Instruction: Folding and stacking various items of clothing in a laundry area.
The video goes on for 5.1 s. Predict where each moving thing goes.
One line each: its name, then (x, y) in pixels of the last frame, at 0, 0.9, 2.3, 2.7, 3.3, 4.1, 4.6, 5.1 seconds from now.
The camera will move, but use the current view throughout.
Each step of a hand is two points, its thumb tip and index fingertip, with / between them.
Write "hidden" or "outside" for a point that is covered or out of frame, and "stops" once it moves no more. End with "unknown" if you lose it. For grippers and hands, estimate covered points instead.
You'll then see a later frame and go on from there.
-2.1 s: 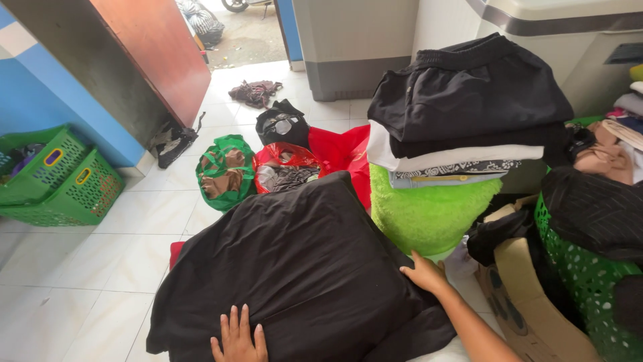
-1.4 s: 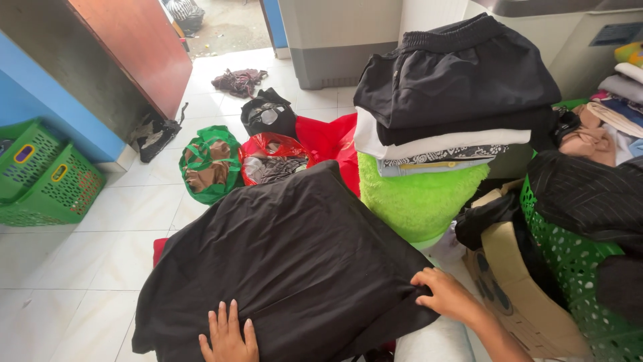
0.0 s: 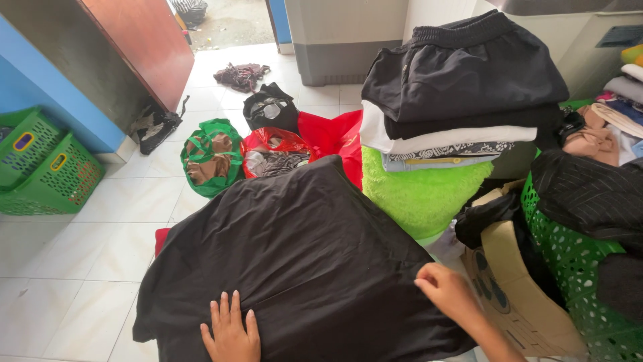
black long-sleeved shirt: (293, 267) (309, 270) (312, 271) (274, 274) (270, 262) (274, 257) stops
left hand: (250, 312)/(234, 293) (238, 327)/(219, 311) unknown
right hand: (420, 281)/(424, 280) (449, 289)/(457, 294) (459, 262)/(449, 251) (429, 232)/(424, 223) (384, 213)/(381, 199) (331, 359)/(326, 357) outside/(309, 353) outside/(305, 360)

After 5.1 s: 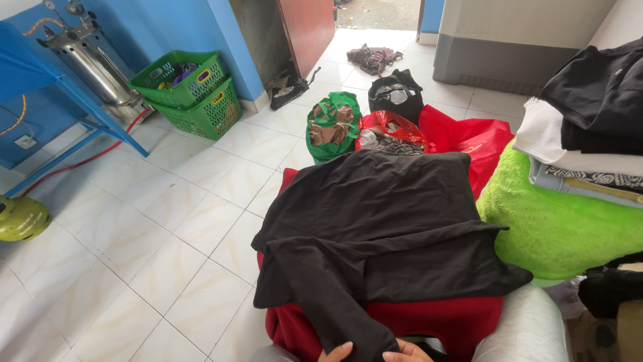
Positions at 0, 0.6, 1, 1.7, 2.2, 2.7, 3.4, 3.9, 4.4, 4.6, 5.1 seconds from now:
left hand: (340, 332)/(348, 316) (297, 247)/(312, 243) (288, 242)/(309, 239) (276, 268)/(275, 270) (330, 270)/(324, 257) (324, 267)/(324, 267) (322, 266)/(320, 264) (326, 267)/(324, 266) (326, 268)/(322, 263) (327, 266)/(324, 267) (322, 268)/(318, 260)
right hand: (387, 351)/(373, 340) (391, 255)/(377, 243) (380, 208)/(369, 198) (439, 243)/(442, 220) (395, 250)/(395, 229) stops

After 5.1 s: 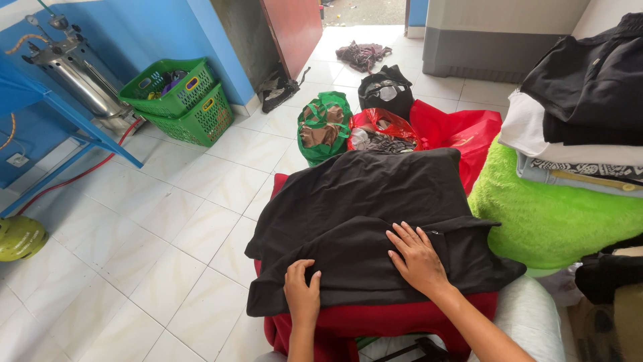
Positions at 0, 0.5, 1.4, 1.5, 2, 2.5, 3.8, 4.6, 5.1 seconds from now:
left hand: (318, 272)/(314, 264) (311, 266)/(312, 268) (324, 272)/(319, 267) (327, 272)/(322, 267) (316, 267)/(315, 269) (347, 348)/(347, 344) (338, 281)/(327, 255) (358, 298)/(332, 256) (359, 298)/(333, 255)
right hand: (390, 252)/(389, 231) (390, 252)/(389, 231) (390, 253)/(389, 233) (390, 253)/(389, 233) (390, 254)/(388, 234) (388, 253)/(388, 232) (391, 264)/(387, 242) (438, 212)/(440, 203) (382, 287)/(387, 283)

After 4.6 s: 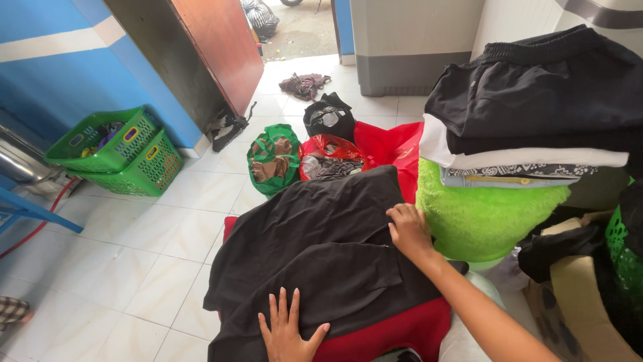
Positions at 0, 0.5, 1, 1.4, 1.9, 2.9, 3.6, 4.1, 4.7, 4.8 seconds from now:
left hand: (328, 325)/(295, 287) (328, 325)/(295, 286) (329, 323)/(298, 285) (329, 323)/(298, 287) (328, 322)/(299, 287) (322, 317)/(295, 287) (240, 340)/(212, 341) (213, 361)/(208, 355) (216, 350)/(198, 341) (248, 323)/(221, 310)
right hand: (389, 224)/(389, 215) (346, 310)/(351, 305) (341, 277)/(328, 268) (355, 264)/(352, 257) (403, 232)/(408, 214) (391, 260)/(393, 234) (392, 258)/(389, 237) (396, 258)/(393, 238) (397, 255)/(394, 235) (370, 257)/(367, 234)

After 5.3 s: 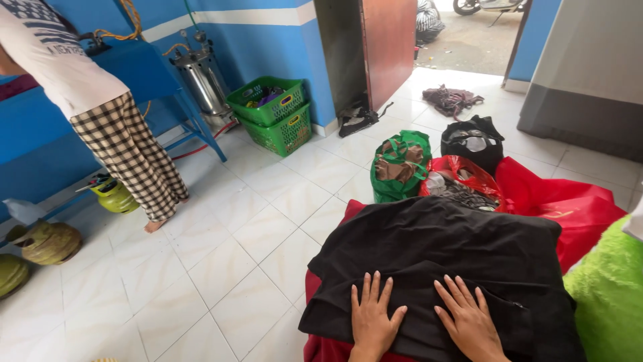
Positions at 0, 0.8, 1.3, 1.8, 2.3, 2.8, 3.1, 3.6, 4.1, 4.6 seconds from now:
black long-sleeved shirt: (442, 282) (433, 284) (453, 295) (434, 289) (438, 287) (440, 285) (439, 283) (445, 283) (452, 289) (452, 287)
left hand: (405, 308)/(389, 280) (407, 324)/(391, 293) (408, 321)/(396, 291) (397, 311)/(384, 284) (396, 309)/(385, 282) (367, 245)/(356, 227) (357, 211)/(352, 216) (377, 220)/(381, 221) (373, 217)/(378, 226) (379, 222)/(372, 221)
right hand: (437, 309)/(437, 279) (448, 259)/(451, 234) (398, 275)/(393, 255) (431, 262)/(432, 237) (458, 287)/(465, 261) (439, 315)/(441, 288) (439, 317)/(441, 290) (439, 314)/(441, 289) stops

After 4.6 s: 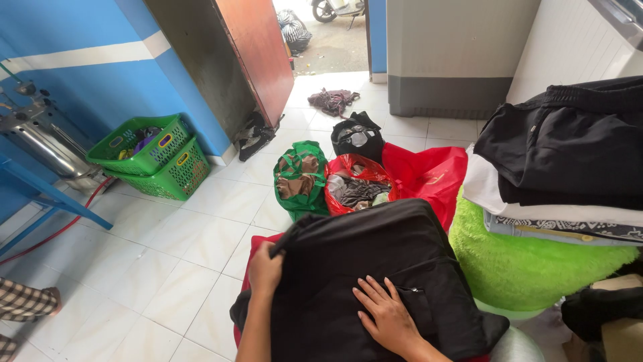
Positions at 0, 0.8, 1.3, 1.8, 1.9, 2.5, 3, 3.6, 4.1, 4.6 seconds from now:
black long-sleeved shirt: (364, 287) (372, 296) (360, 290) (362, 293) (357, 296) (362, 315) (361, 316) (351, 311) (361, 319) (366, 325)
left hand: (282, 249)/(276, 248) (321, 314)/(320, 301) (273, 293)/(273, 281) (247, 272)/(251, 262) (243, 274)/(249, 263) (243, 318)/(247, 302) (244, 335)/(247, 313) outside/(291, 349) (256, 361)/(252, 342) (244, 295)/(231, 294)
right hand: (359, 314)/(355, 289) (372, 241)/(364, 223) (377, 223)/(355, 204) (412, 201)/(409, 198) (422, 203)/(420, 199) (475, 287)/(474, 278) (482, 318)/(481, 304) (355, 285)/(348, 270) (399, 308)/(380, 298) (426, 319)/(421, 303)

